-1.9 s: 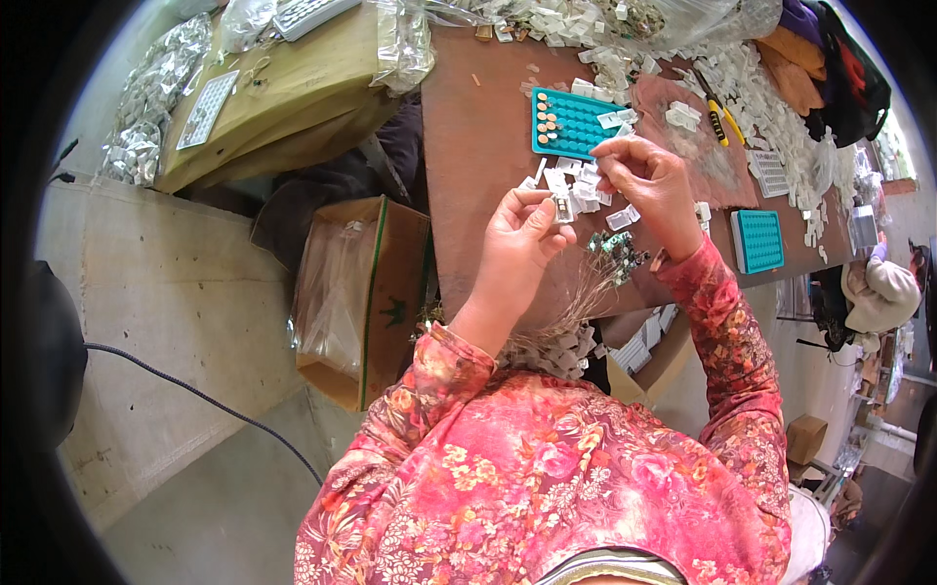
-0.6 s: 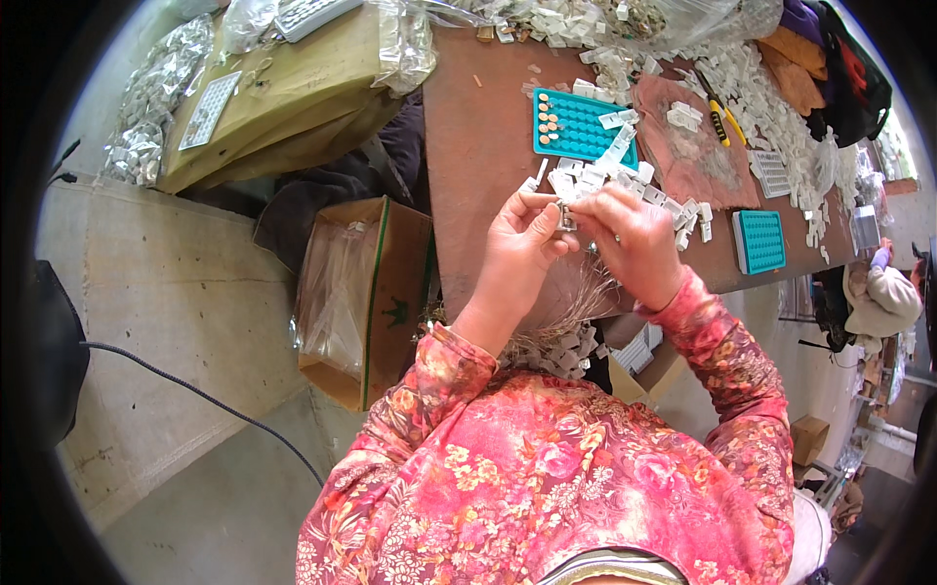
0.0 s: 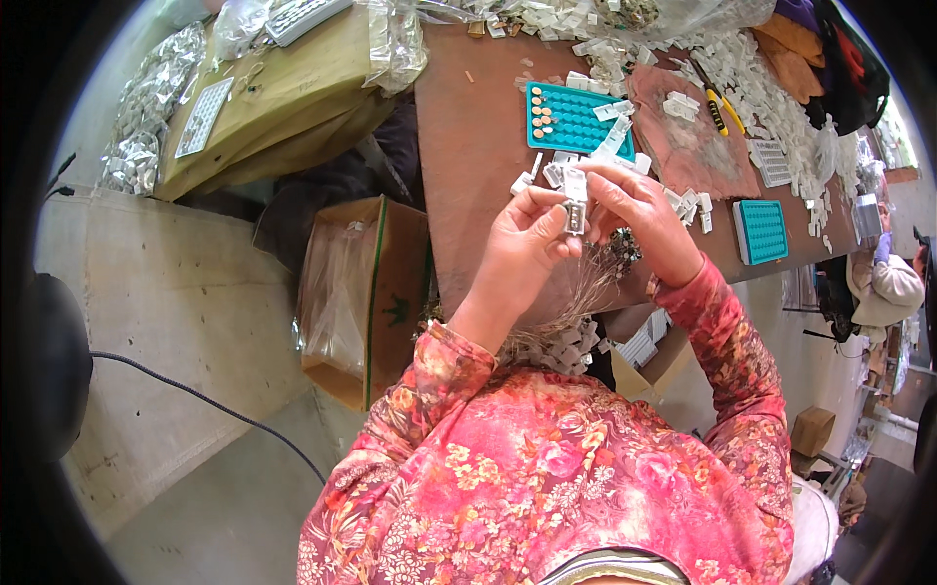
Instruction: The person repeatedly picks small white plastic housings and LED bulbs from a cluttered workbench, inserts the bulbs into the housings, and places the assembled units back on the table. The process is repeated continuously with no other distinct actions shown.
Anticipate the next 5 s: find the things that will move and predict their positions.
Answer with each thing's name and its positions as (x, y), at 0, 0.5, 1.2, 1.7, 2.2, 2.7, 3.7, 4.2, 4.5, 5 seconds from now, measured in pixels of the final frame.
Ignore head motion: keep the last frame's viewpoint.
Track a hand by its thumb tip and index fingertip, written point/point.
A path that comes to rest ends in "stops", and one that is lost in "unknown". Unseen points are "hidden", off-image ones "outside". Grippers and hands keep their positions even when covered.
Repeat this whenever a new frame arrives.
white hinged plastic battery housing: (574, 214) (571, 213) (554, 211) (562, 215) (558, 214) (565, 216) (573, 215) (581, 222) (582, 224) (588, 236)
small clear plastic tab: hidden hidden hidden hidden hidden hidden (691, 158) (583, 203) (589, 209) (590, 223)
left hand: (551, 203)/(558, 195) (552, 202)/(559, 195) (531, 196)/(557, 187) (538, 202)/(561, 187) (532, 210)/(541, 197) (541, 209)/(547, 197) (553, 210)/(560, 199) (564, 215)/(575, 207) (566, 214)/(579, 207) (576, 223)/(582, 217)
right hand: (589, 188)/(574, 183) (582, 194)/(584, 185) (556, 225)/(552, 197) (562, 226)/(562, 202) (759, 235)/(755, 220) (714, 196)/(712, 188) (696, 164)/(696, 162) (604, 211)/(592, 196) (608, 220)/(599, 203) (606, 230)/(597, 217)

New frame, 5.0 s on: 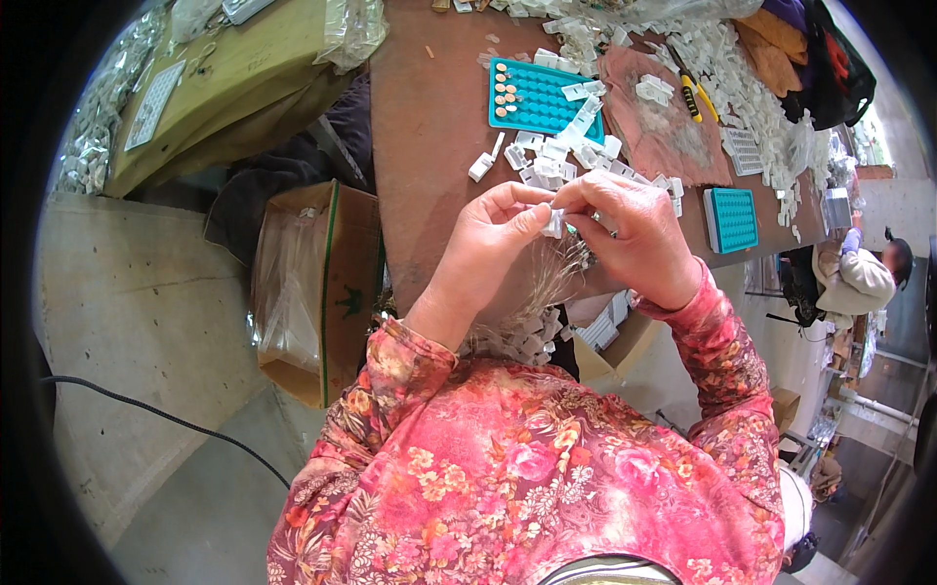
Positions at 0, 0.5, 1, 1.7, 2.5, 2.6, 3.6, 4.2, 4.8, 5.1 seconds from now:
white hinged plastic battery housing: (553, 222) (550, 216) (551, 221) (452, 413) hidden hidden hidden hidden hidden hidden
white hinged plastic battery housing: (482, 165) (482, 165) (482, 165) (489, 166) (495, 236) (495, 236) (492, 226) (512, 246) (486, 222) (488, 222)
small green circuit board with LED wire: hidden hidden hidden hidden (565, 223) (563, 228) (515, 214) (517, 246) (493, 229) (494, 231)
left hand: (539, 208)/(546, 201) (536, 207)/(545, 197) (539, 211)/(545, 205) (436, 418)/(441, 383) (481, 224)/(480, 211) (480, 225)/(479, 211) (483, 226)/(470, 210) (507, 256)/(494, 230) (481, 219)/(465, 211) (486, 226)/(467, 215)
right hand: (574, 217)/(564, 202) (567, 216)/(573, 210) (570, 217)/(574, 210) (512, 143)/(493, 134) (569, 226)/(584, 213) (570, 224)/(585, 212) (527, 230)/(516, 190) (525, 267)/(527, 243) (507, 234)/(503, 246) (505, 247)/(501, 249)

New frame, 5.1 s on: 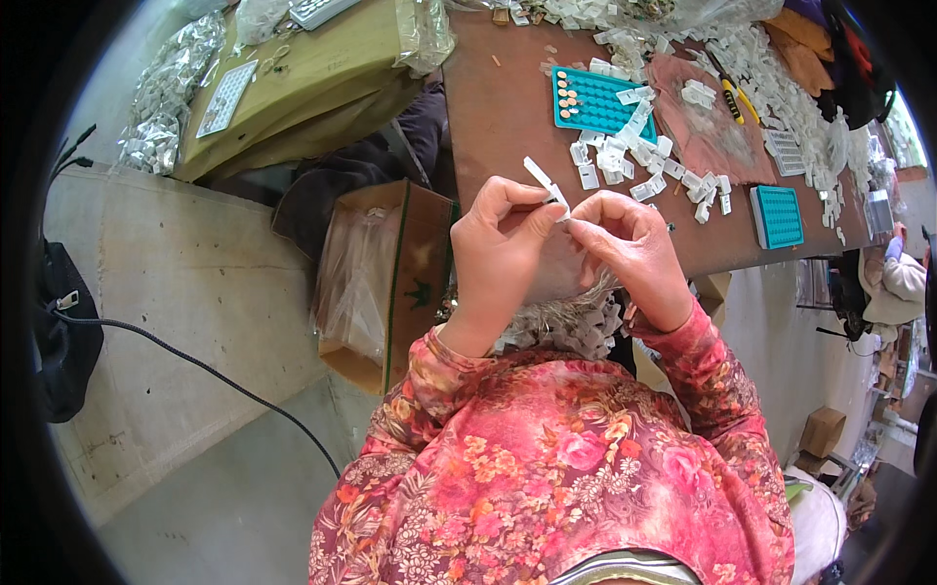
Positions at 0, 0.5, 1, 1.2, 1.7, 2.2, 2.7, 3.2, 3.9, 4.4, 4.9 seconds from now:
white hinged plastic battery housing: (559, 203) (559, 208) (564, 205) (567, 201) (566, 179) (573, 182) (572, 182) (574, 180) (583, 188) stops
small green circuit board with LED wire: (564, 214) (563, 218) (565, 211) (568, 205) (568, 185) hidden hidden hidden hidden hidden hidden
small stack of button cell batteries: (572, 95) (572, 95) (572, 95) (572, 95) (572, 95) (575, 100) (566, 82) (585, 118) (583, 181) stops
left hand: (557, 210)/(540, 199) (556, 207)/(537, 200) (549, 201)/(541, 199) (539, 194)/(553, 193) (546, 170)/(551, 168) (556, 177)/(555, 173) (558, 178)/(555, 172) (557, 174)/(556, 170) (571, 183)/(571, 179) stops
right hand: (574, 227)/(570, 231) (573, 239)/(573, 241) (573, 236)/(577, 240) (573, 232)/(573, 228) (587, 100)/(588, 93) (585, 109)/(586, 99) (573, 82)/(570, 76) (598, 125)/(597, 117) (595, 194)/(599, 188) stops

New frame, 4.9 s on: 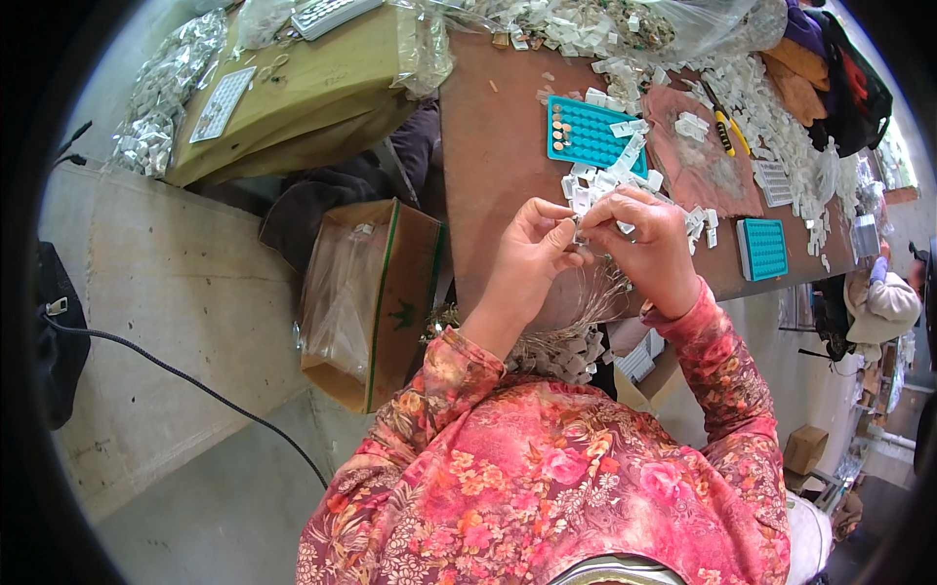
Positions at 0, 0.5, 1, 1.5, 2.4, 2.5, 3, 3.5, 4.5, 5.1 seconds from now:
left hand: (568, 220)/(567, 214) (564, 219)/(565, 216) (559, 216)/(561, 214) (547, 208)/(550, 206) (553, 211)/(554, 206) stops
right hand: (592, 227)/(588, 219) (589, 235)/(585, 225) (585, 229)/(584, 219) (580, 231)/(571, 219) (589, 228)/(583, 203) (589, 230)/(583, 204) (596, 231)/(580, 207) (599, 220)/(589, 194) (598, 220)/(593, 203) (598, 234)/(583, 214)

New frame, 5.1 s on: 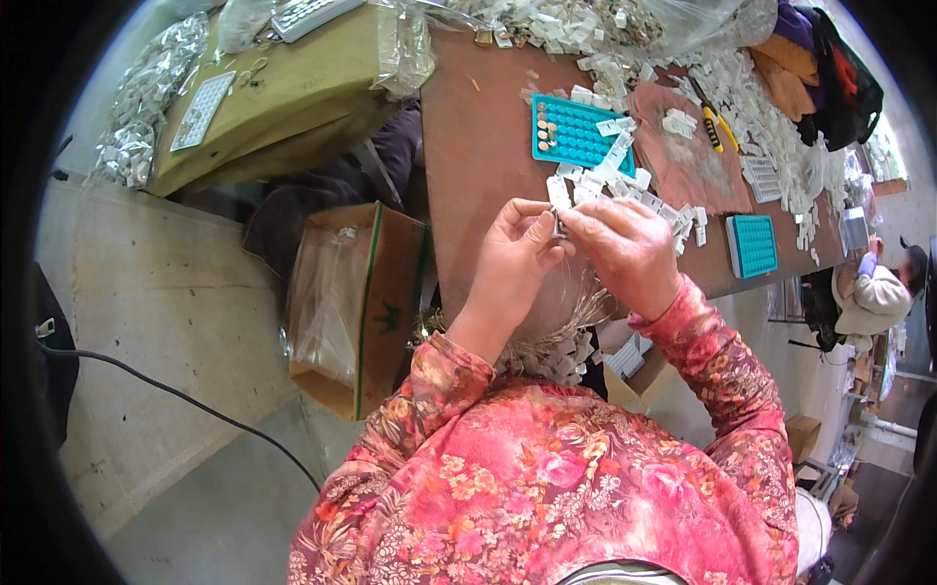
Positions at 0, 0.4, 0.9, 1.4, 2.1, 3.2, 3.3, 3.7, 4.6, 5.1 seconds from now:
white hinged plastic battery housing: (559, 227) (561, 217) (561, 216) (572, 231) (575, 236) (567, 222) (566, 220) (587, 225) (561, 224) (569, 268)
silver button cell battery: hidden (552, 128) (566, 118) (571, 219) (575, 226) (566, 216) (564, 215) hidden hidden hidden
left hand: (544, 212)/(547, 207) (542, 212)/(545, 204) (542, 209)/(544, 204) (556, 220)/(555, 216) (562, 221)/(561, 220) (546, 212)/(552, 208) (547, 211)/(551, 207) (580, 234)/(580, 218) (544, 216)/(543, 210) (561, 281)/(553, 281)
right hand: (586, 236)/(570, 216) (567, 128)/(566, 120) (571, 130)/(575, 120) (584, 221)/(587, 212) (586, 228)/(588, 219) (595, 213)/(597, 208) (592, 214)/(592, 207) (599, 212)/(576, 213) (580, 248)/(558, 191) (577, 307)/(557, 263)

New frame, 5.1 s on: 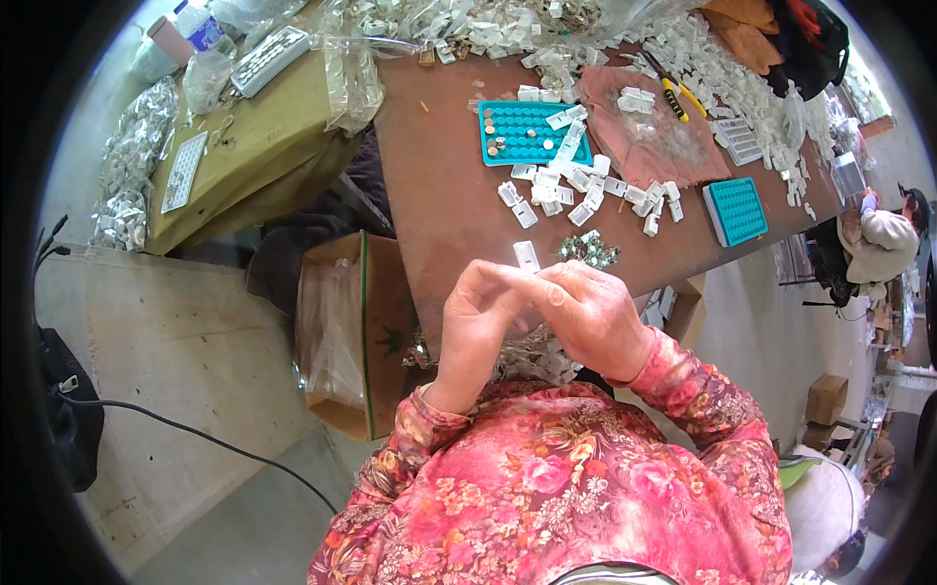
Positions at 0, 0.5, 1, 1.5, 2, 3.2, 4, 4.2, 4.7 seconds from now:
white hinged plastic battery housing: (529, 269) (534, 271) (524, 232) stops
left hand: (524, 282)/(518, 284) (527, 289)/(523, 283) (509, 232)/(507, 224) (503, 236)/(501, 226) stops
right hand: (543, 306)/(508, 267) (544, 310)/(523, 289) (545, 191)/(533, 175) (548, 214)/(545, 205) (562, 172)/(551, 167) (545, 235)/(531, 223) (556, 183)/(535, 160) (547, 132)/(537, 126) (552, 161)/(544, 155)

